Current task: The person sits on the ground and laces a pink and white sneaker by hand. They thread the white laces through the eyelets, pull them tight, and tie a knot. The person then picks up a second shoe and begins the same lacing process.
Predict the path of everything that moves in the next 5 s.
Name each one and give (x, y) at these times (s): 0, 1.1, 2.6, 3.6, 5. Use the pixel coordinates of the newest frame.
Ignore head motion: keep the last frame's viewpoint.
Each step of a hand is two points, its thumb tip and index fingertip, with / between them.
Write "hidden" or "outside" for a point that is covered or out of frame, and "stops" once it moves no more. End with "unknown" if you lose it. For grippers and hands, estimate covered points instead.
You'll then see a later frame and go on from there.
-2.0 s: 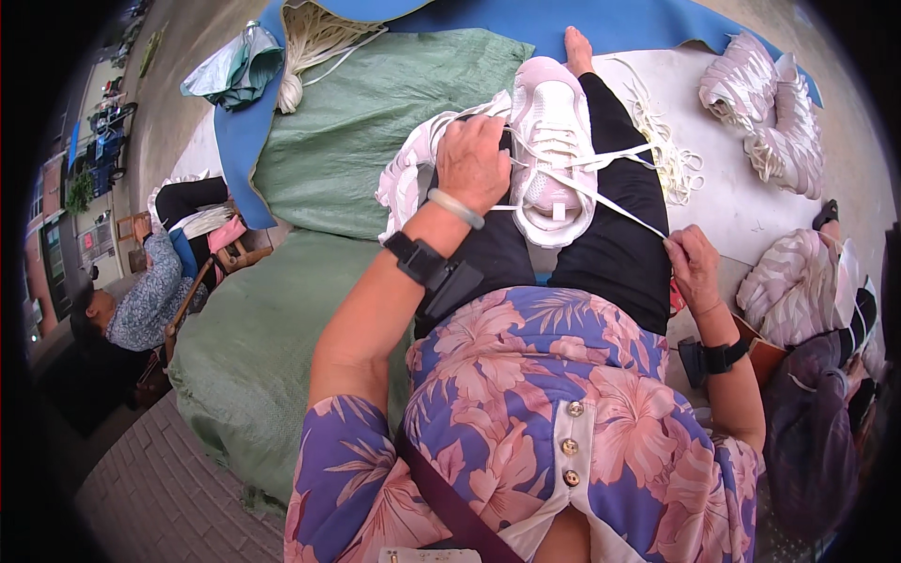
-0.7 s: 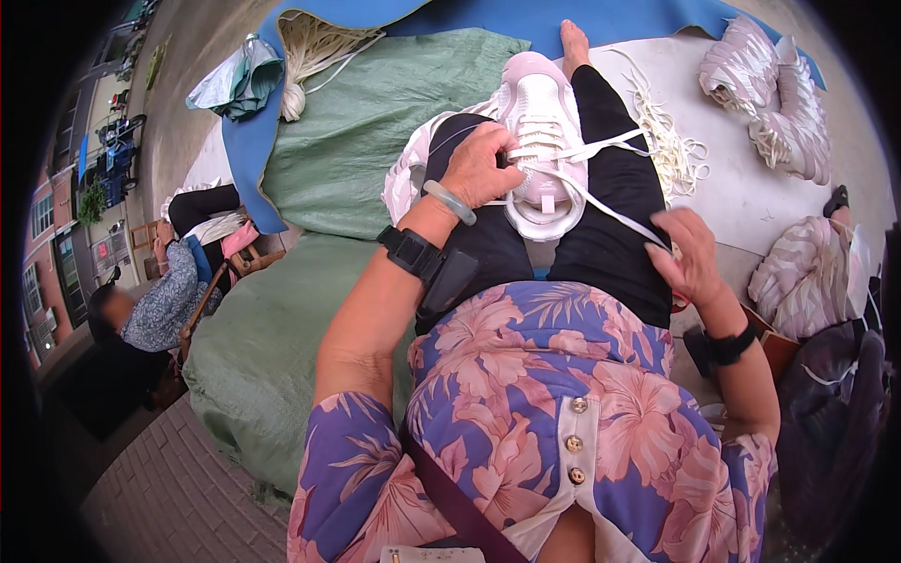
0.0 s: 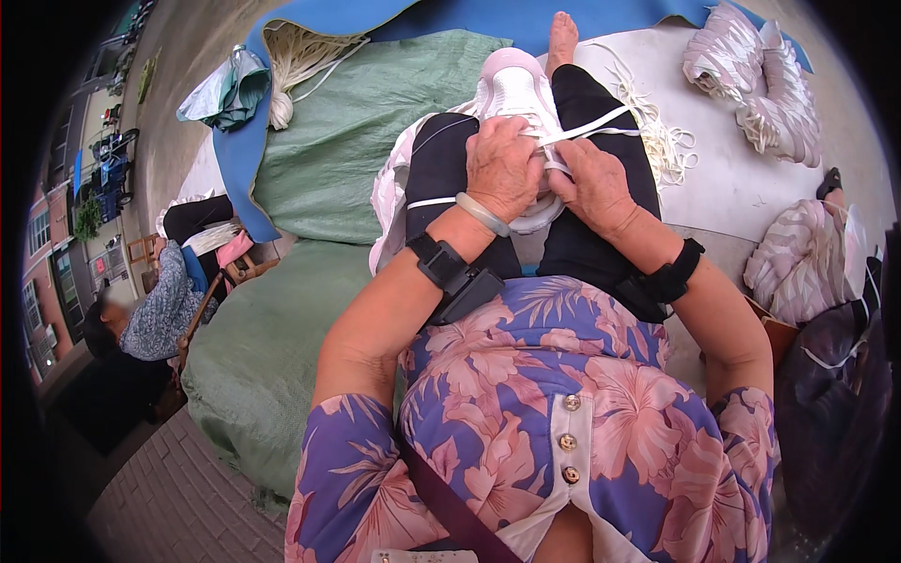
white shoelace: (546, 139) (507, 160) (535, 150) (529, 155) (524, 143)
left hand: (536, 162)/(533, 154) (302, 250)/(298, 247) (367, 230)/(364, 216) (328, 220)/(326, 225) (487, 154)/(487, 161)
right hand: (554, 175)/(560, 153) (554, 184)/(560, 150) (585, 156)/(585, 159) (713, 202)/(713, 202) (563, 164)/(564, 163)

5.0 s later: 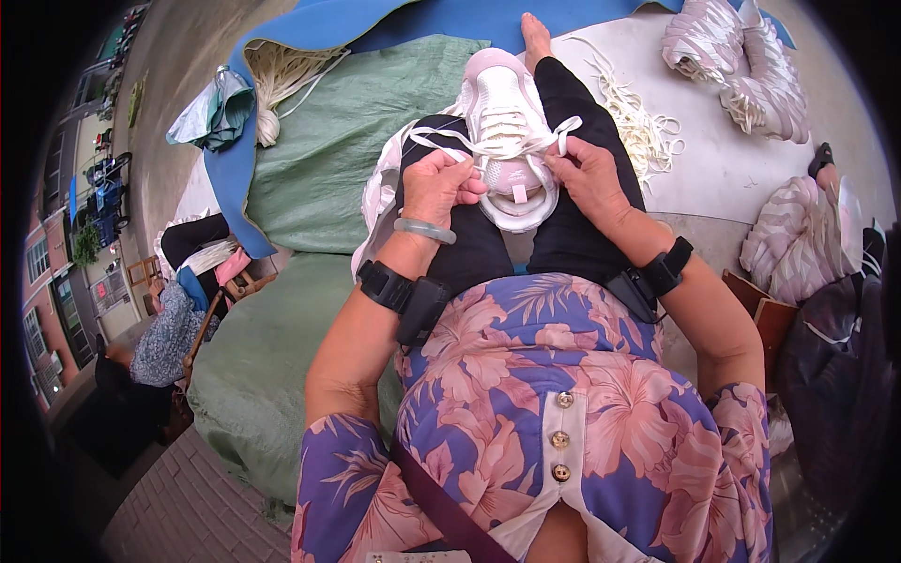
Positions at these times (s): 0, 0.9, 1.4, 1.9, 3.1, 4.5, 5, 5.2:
pink and white sneaker upper: (507, 137) (524, 126) (528, 122) (530, 121) (520, 133) (513, 137) (502, 134) (502, 134)
pink and white sneaker upper: hidden hidden hidden hidden hidden hidden (383, 175) (385, 202)
white shoelace: (507, 144) (464, 159) (458, 160) (454, 158) (506, 168) (513, 168) (503, 162) (475, 173)
left hand: (470, 158)/(471, 165) (495, 147)/(495, 155) (500, 145)/(501, 153) (511, 145)/(505, 149) (525, 184)/(520, 191) (450, 230)/(457, 235) (419, 229)/(406, 220) (399, 267)/(380, 250)
right hand: (548, 162)/(549, 160) (518, 173)/(515, 184) (526, 169)/(521, 171) (526, 163)/(520, 160) (588, 170)/(596, 166) (558, 145)/(553, 134) (585, 151)/(588, 133) (608, 140)/(610, 129)

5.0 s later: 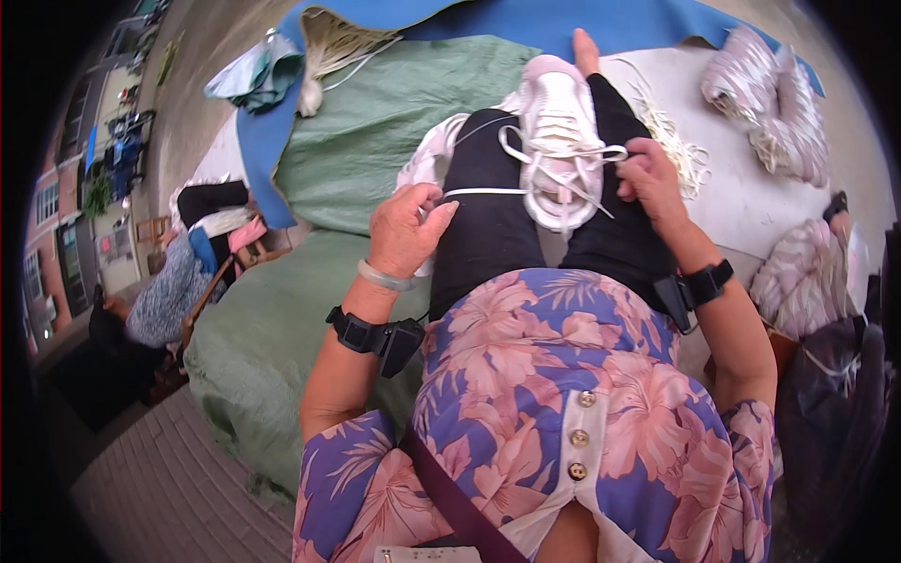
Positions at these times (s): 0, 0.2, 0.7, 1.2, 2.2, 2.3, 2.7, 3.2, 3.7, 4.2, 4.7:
pink and white sneaker upper: (427, 158) (420, 186) (404, 152) (432, 123) (494, 96) (558, 130) (627, 168) (576, 165) (560, 147) (555, 142) (554, 158)
white shoelace: (563, 155) (536, 160) (536, 160) (536, 160) (536, 160) (536, 160) (536, 160) hidden hidden hidden hidden
strung bundle of sneaker uppers: (415, 173) (415, 173) (415, 173) (415, 173) (372, 125) (391, 138) (406, 187) stops
white bundling cord: (483, 191) (483, 191) (483, 191) (458, 180) (381, 150) (411, 186) (498, 226) (427, 231) stops
left hand: (454, 216)/(441, 205) (425, 253)/(408, 233) (348, 117)/(358, 108) (369, 84)/(381, 78) (390, 127)/(394, 152) (411, 158)/(405, 186) (510, 231)/(487, 217) (521, 211)/(505, 221) (523, 185)/(509, 183) (525, 180)/(515, 176) (516, 214)/(515, 198)
right hand: (621, 166)/(625, 150) (643, 159)/(647, 149) (457, 230)/(460, 194) (426, 179)/(452, 183) (516, 97)/(503, 75) (620, 141)/(588, 87) (685, 198)/(653, 148) (635, 190)/(614, 178) (605, 169)/(613, 149) (565, 190)/(587, 153) (670, 156)/(663, 162)

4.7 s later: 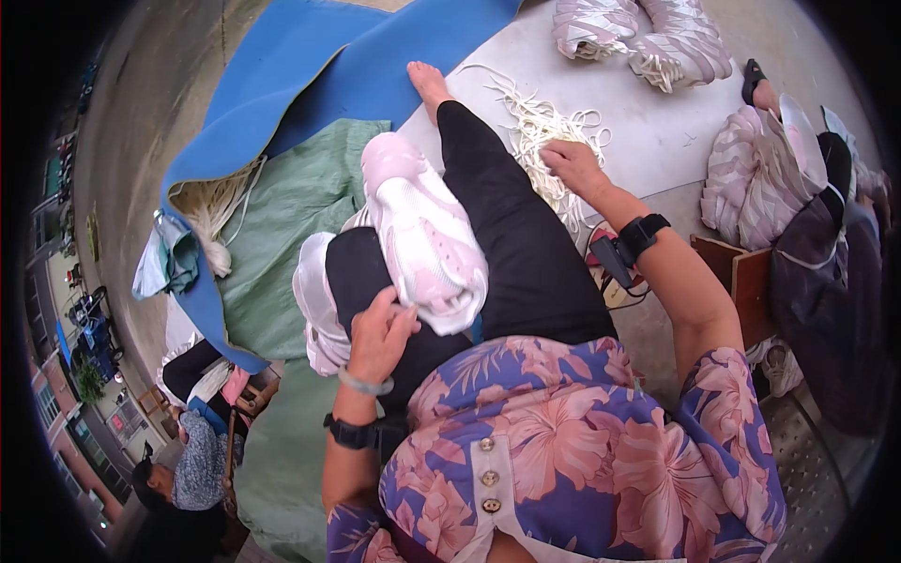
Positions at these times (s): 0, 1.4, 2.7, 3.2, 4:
white shoelace: hidden (518, 252) (436, 234) (427, 224) (428, 223)
left hand: (410, 309)/(405, 291) (432, 311)/(443, 315) (434, 247)/(428, 240) (421, 232)/(411, 223) (422, 229)/(410, 225)
right hand: (538, 154)/(537, 161) (647, 176)/(634, 164) (449, 234)/(444, 232) (449, 219)/(450, 216) (446, 218)/(451, 216)

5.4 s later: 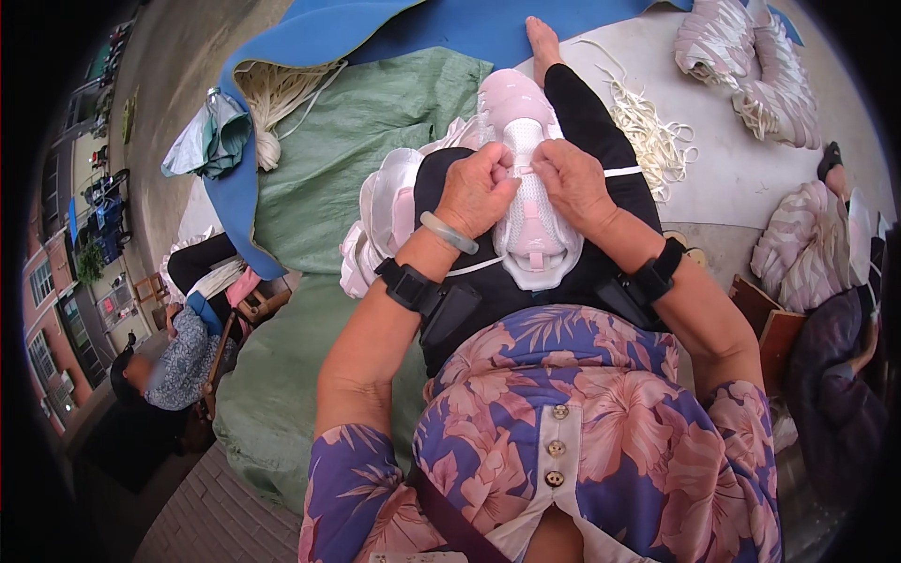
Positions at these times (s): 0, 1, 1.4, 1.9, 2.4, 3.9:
white shoelace: (522, 170) (532, 164) (529, 165) (509, 169) (522, 159) (515, 191)
left hand: (518, 181)/(510, 165) (522, 177)/(522, 166) (492, 165)/(486, 166) (423, 200)/(417, 171) (345, 155)/(351, 149) (100, 223)/(105, 227)
right hand: (538, 162)/(542, 160) (540, 168)/(542, 167) (552, 169)/(548, 162) (579, 168)/(565, 148) (680, 168)/(676, 161) unknown

